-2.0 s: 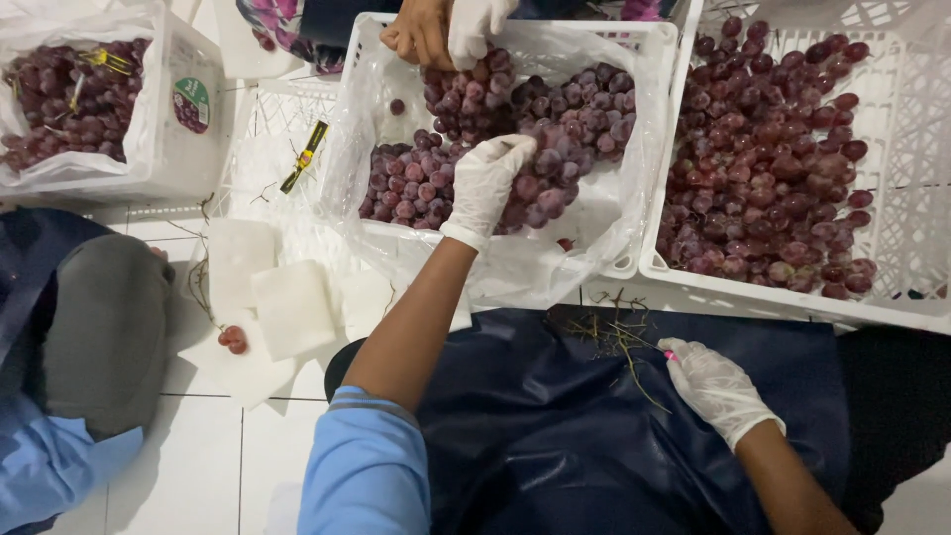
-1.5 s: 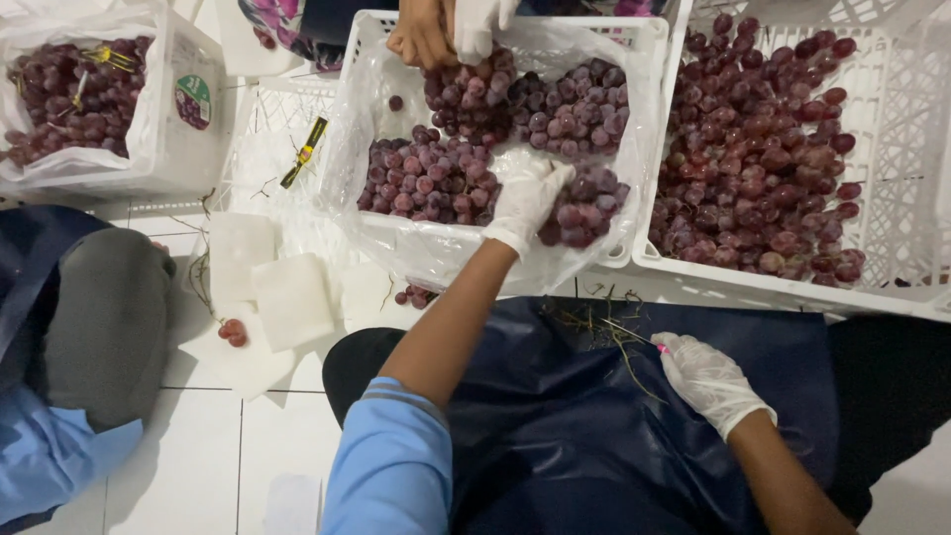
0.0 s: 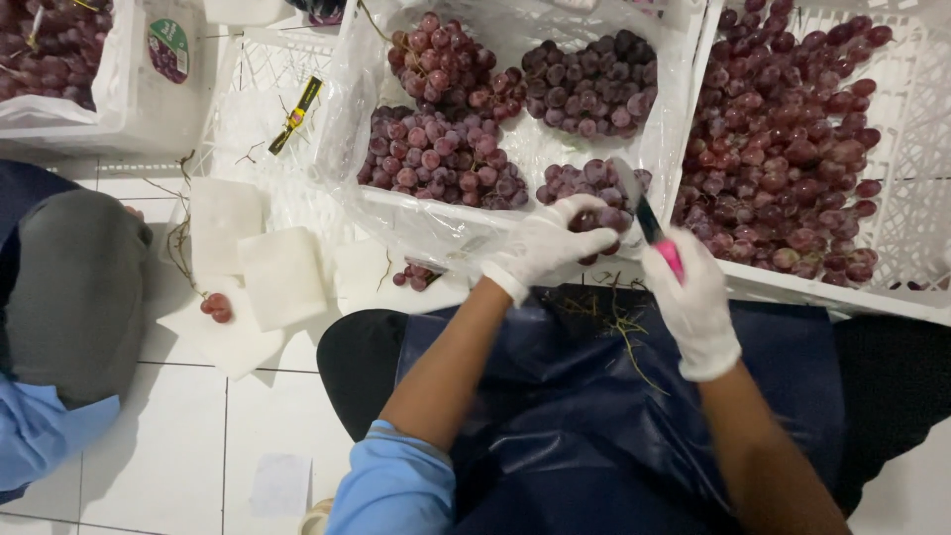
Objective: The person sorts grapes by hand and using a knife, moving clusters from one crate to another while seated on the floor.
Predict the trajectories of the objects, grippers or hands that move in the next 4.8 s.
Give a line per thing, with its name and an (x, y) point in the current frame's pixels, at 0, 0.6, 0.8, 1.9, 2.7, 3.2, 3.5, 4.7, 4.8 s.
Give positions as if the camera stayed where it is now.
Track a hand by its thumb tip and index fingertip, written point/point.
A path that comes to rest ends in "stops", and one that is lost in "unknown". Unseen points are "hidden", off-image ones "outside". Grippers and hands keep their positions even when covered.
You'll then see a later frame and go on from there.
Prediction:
pink-handled knife: (651, 226) (646, 332) (642, 332) (643, 341) (641, 261) (625, 261) (622, 285) (606, 282) (603, 283)
bunch of red grapes: (593, 198) (605, 184) (613, 192) (604, 197) (592, 198) (583, 205) (582, 207) (592, 210) (590, 213)
small sprig of red grapes: hidden hidden hidden hidden hidden (568, 257) (564, 260) (549, 258) (553, 262)
left hand: (619, 237)/(609, 211) (614, 223)/(609, 227) (605, 231)/(603, 216) (596, 238)/(592, 229) (583, 256)/(586, 238) (572, 255)/(563, 262) (576, 265)/(563, 247) stops
right hand: (642, 251)/(656, 236) (646, 341)/(647, 323) (645, 343)/(644, 325) (645, 350)/(639, 331) (642, 274)/(640, 248) (645, 276)/(630, 243) (646, 312)/(638, 283) (616, 311)/(620, 278) (622, 318)/(618, 284)

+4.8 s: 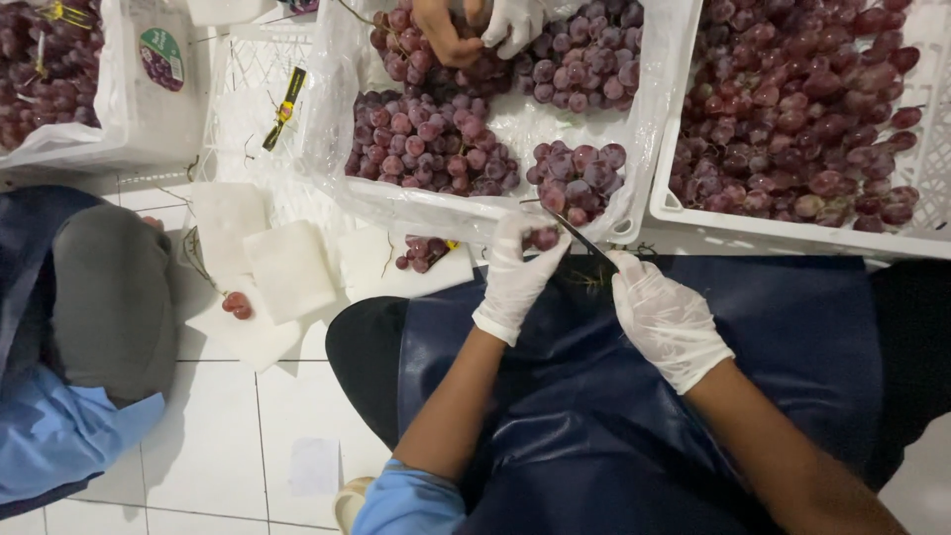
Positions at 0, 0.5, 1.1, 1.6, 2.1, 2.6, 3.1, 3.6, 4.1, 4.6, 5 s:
pink-handled knife: (597, 253) (580, 241) (574, 233) (582, 226) (602, 246) (630, 245) (778, 284) (710, 275) (691, 279) stops
bunch of red grapes: (575, 181) (571, 178) (570, 181) (576, 171) (576, 171) (576, 171) (576, 171) (586, 163) stops
small sprig of red grapes: (541, 236) (544, 243) (552, 246) (563, 243) (568, 245) (558, 273) (773, 177) hidden hidden hidden hidden
left hand: (568, 238)/(547, 222) (564, 239)/(543, 227) (544, 235)/(533, 230) (573, 225)/(553, 224) (571, 222)/(555, 221) (551, 239)/(552, 234) (798, 148)/(746, 134) (581, 214)/(596, 173) (586, 215)/(597, 184) (580, 193)/(572, 135) (560, 153)/(570, 130)
right hand: (619, 288)/(612, 253) (594, 282)/(610, 252) (567, 264)/(590, 249) (598, 265)/(606, 241) (616, 272)/(624, 256) (644, 274)/(653, 251) (776, 298)/(762, 286) (709, 295)/(698, 284) (690, 302)/(681, 289) stops

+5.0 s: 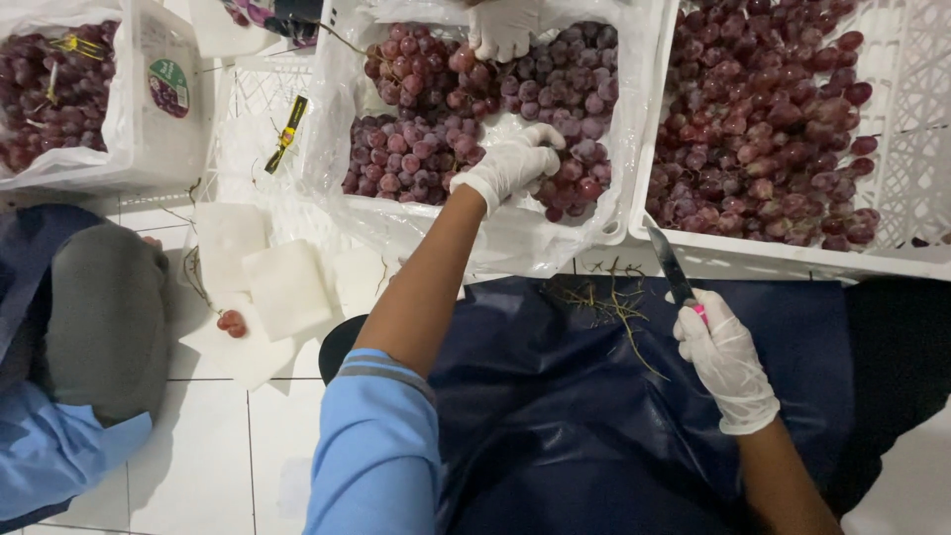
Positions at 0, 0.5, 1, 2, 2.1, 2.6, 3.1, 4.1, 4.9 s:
pink-handled knife: (681, 288) (676, 291) (594, 275) (564, 250) (560, 250) (544, 249) (534, 255) (528, 257) (584, 254)
bunch of red grapes: (574, 178) (567, 175) (521, 179) (509, 188) (509, 188) (512, 187) (518, 188) (534, 191) (558, 184)
small sprig of red grapes: hidden hidden hidden hidden hidden (483, 252) (491, 263) (516, 267) (515, 244)
left hand: (551, 170)/(560, 150) (540, 182)/(545, 158) (547, 215)/(507, 195) (500, 237)/(483, 216) (494, 237)/(482, 215) (506, 233)/(495, 233) (517, 244)/(510, 243) (517, 252)/(514, 253) (530, 252)/(505, 235)
right hand: (679, 307)/(671, 296) (672, 311)/(667, 298) (601, 294)/(601, 275) (570, 267)/(572, 244) (561, 264)/(561, 242) (548, 260)/(547, 240) (542, 266)/(553, 247) (520, 270)/(542, 253) (590, 267)/(590, 241)

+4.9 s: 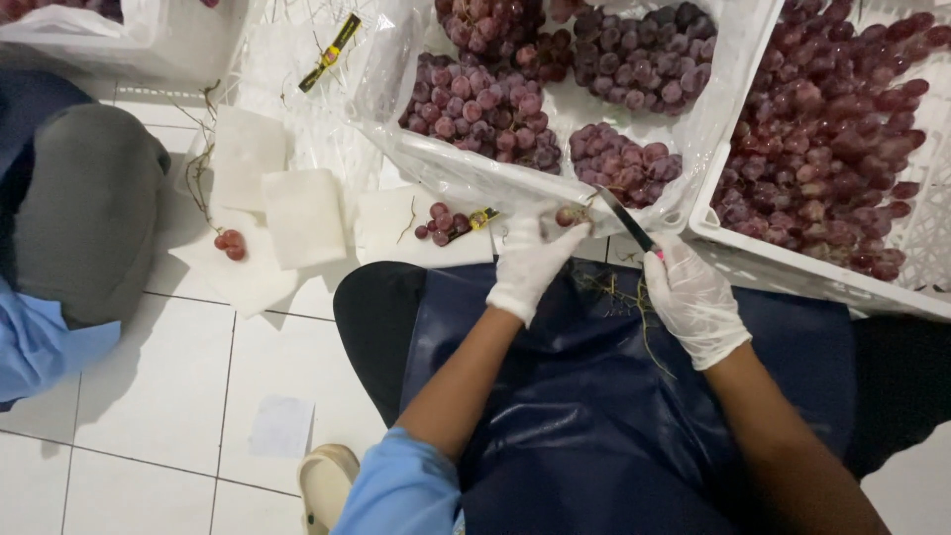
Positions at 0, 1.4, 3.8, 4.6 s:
pink-handled knife: (643, 239) (599, 218) (774, 281) (748, 221)
bunch of red grapes: (626, 165) (626, 165) (630, 77) (659, 165)
small sprig of red grapes: (569, 217) (588, 234) hidden hidden
left hand: (587, 228)/(557, 206) (594, 210)/(588, 214) (629, 25)/(630, 45) (653, 85)/(661, 94)
right hand: (648, 253)/(652, 228) (618, 253)/(614, 232) (753, 290)/(751, 273) (713, 229)/(729, 200)

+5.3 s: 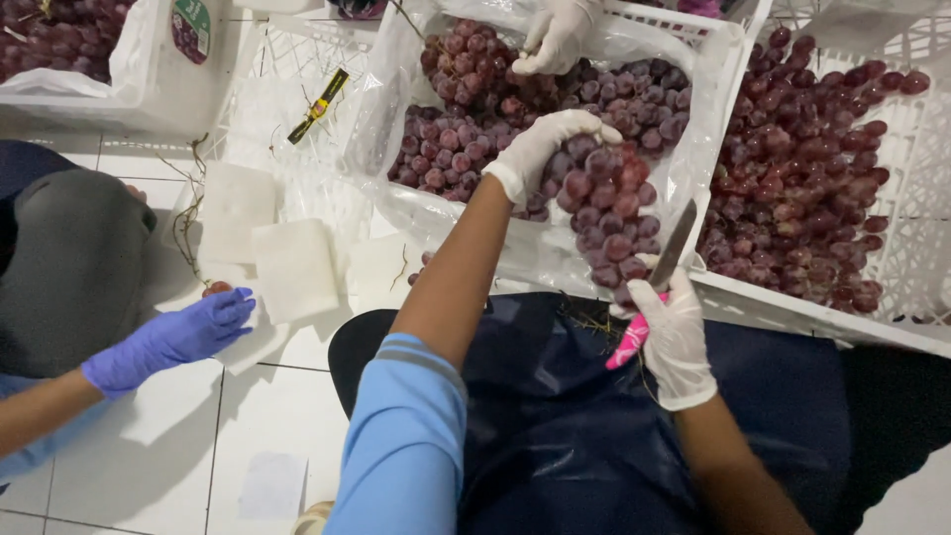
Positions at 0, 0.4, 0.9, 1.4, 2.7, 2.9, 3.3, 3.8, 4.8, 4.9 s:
pink-handled knife: (654, 287) (634, 281) (647, 299) (636, 356) (597, 286) (581, 276) (675, 290) (754, 206) (843, 222) (841, 216)
bunch of red grapes: (606, 205) (615, 206) (605, 206) (609, 205) (557, 211) (547, 212) (550, 207) (550, 205) (544, 207) (538, 209)
left hand: (610, 131)/(624, 123) (624, 118)/(614, 124) (593, 211)/(585, 184) (606, 239)/(602, 204) (536, 250)/(517, 225) (533, 257)/(510, 232) (534, 249)/(514, 234) (531, 257)/(510, 230) (524, 253)/(505, 230) (521, 251)/(505, 232)
right hand: (634, 279)/(646, 254) (623, 266)/(627, 252) (647, 279)/(643, 276) (637, 339)/(625, 314) (598, 296)/(596, 272) (583, 289)/(590, 265) (670, 283)/(674, 268) (740, 214)/(766, 212) (805, 229)/(809, 210) (808, 212)/(812, 201)

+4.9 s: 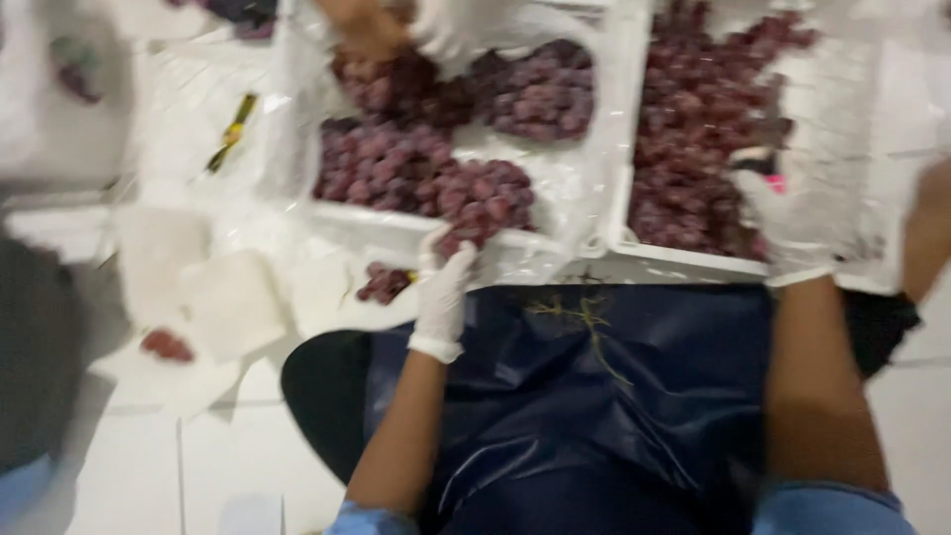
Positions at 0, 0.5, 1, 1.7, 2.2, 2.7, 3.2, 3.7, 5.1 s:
pink-handled knife: (773, 175) (805, 168) (794, 198) (756, 192) (545, 250) (530, 271) (521, 248) (502, 237) (511, 256)
bunch of red grapes: (483, 201) (495, 196) (497, 197) (486, 206) (503, 197) stops
left hand: (470, 246)/(452, 228) (475, 241)/(460, 222) (474, 238)/(460, 222) (475, 246)/(459, 226) (497, 230)/(473, 196) (494, 237)/(461, 223) (492, 241)/(455, 231) (489, 239)/(458, 230) (494, 242)/(465, 230)
right hand: (743, 175)/(745, 164) (777, 175)/(777, 157) (788, 189)/(777, 172) (727, 194)/(739, 167) (554, 269)/(553, 248) (545, 295)/(540, 268) (554, 284)/(547, 253) (526, 263)/(526, 239) (518, 291)/(515, 259)

